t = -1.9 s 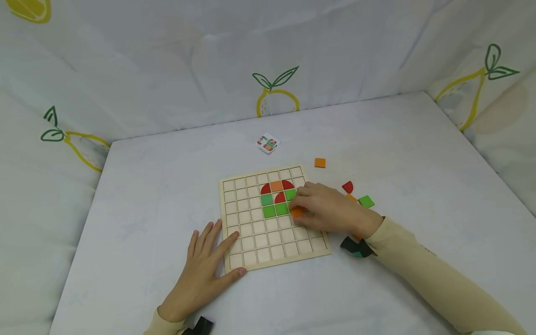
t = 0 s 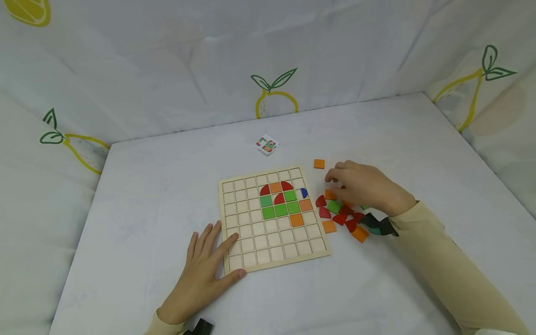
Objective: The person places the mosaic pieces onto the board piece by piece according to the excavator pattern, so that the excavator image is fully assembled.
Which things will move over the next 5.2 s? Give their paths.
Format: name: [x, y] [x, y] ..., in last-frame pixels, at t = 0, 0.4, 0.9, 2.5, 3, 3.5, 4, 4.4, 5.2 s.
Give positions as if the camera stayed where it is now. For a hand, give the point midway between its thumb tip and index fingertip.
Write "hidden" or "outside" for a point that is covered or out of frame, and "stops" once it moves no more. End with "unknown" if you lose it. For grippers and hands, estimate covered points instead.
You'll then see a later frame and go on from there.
orange square tile: [330, 195] [330, 190] [331, 184] [300, 214] [299, 223] [300, 230] stops
right hand: [335, 191] [336, 193] [337, 188] [306, 219] [303, 228] [304, 234] [305, 237] [305, 227] [327, 182]

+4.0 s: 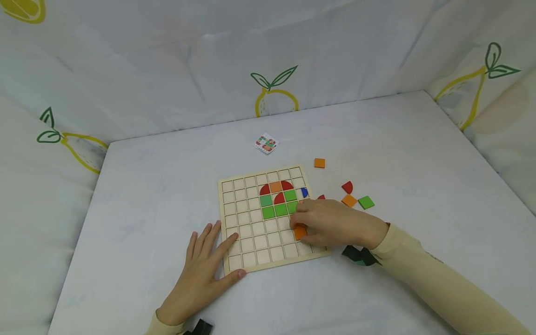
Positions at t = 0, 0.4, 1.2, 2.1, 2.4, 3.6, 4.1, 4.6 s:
orange square tile: [319, 163] [319, 163] [319, 163] [328, 180] [330, 180] [284, 217] [282, 225] [283, 225]
right hand: [305, 238] [305, 227] [327, 181] [331, 184] [333, 186] [288, 222] [286, 230] [290, 226]

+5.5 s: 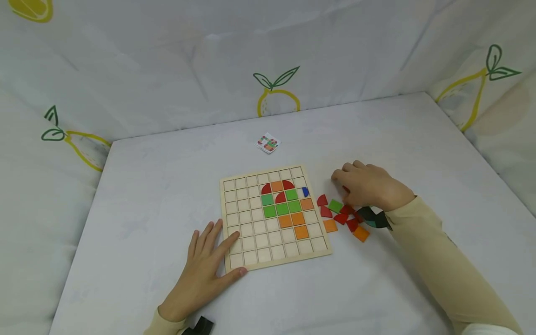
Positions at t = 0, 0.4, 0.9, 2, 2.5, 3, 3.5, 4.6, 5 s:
orange square tile: [337, 186] [331, 179] [330, 177] [322, 179] [310, 191] [295, 214] [287, 233] [288, 238] [293, 228]
right hand: [346, 191] [337, 179] [331, 180] [322, 187] [310, 199] [299, 219] [291, 238] [290, 243] [297, 222]

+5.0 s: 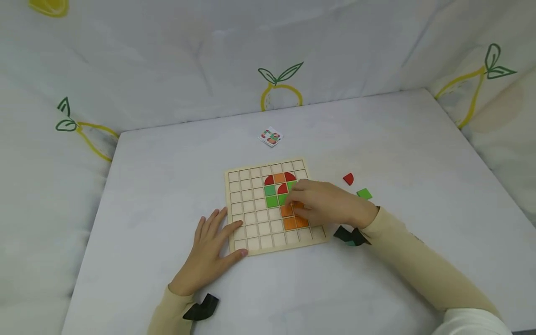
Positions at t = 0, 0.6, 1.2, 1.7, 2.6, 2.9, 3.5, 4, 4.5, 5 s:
red quarter-circle tile: [348, 179] [348, 179] [348, 179] [349, 180] [348, 179] [346, 179] [343, 178] [319, 187] [315, 196] [313, 196]
left hand: [249, 239] [252, 239] [255, 227] unknown
right hand: [298, 213] [338, 185] [355, 178] [355, 184] [353, 185] [351, 183] [349, 181] [326, 188] [321, 196] [320, 199]

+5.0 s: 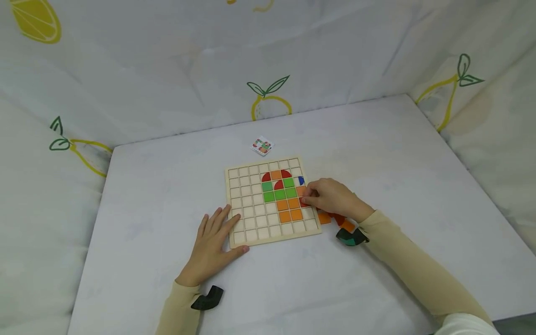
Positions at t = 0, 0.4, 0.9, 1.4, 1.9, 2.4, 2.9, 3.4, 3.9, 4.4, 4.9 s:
red quarter-circle tile: [314, 189] [314, 189] [314, 189] [316, 190] [316, 192] [311, 209] [308, 215] stops
right hand: [311, 203] [317, 186] [319, 187] [321, 190] [322, 196] [318, 214] [317, 222] [315, 220] [315, 215] [335, 203] [335, 201]

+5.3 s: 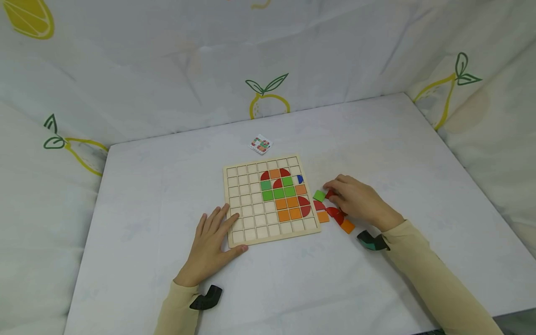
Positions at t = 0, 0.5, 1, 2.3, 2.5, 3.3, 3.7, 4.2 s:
red quarter-circle tile: [330, 194] [328, 188] [292, 185] [269, 202] [269, 204] stops
right hand: [334, 197] [330, 192] [295, 184] [274, 201] [274, 203] [274, 208] [274, 207] [285, 190]

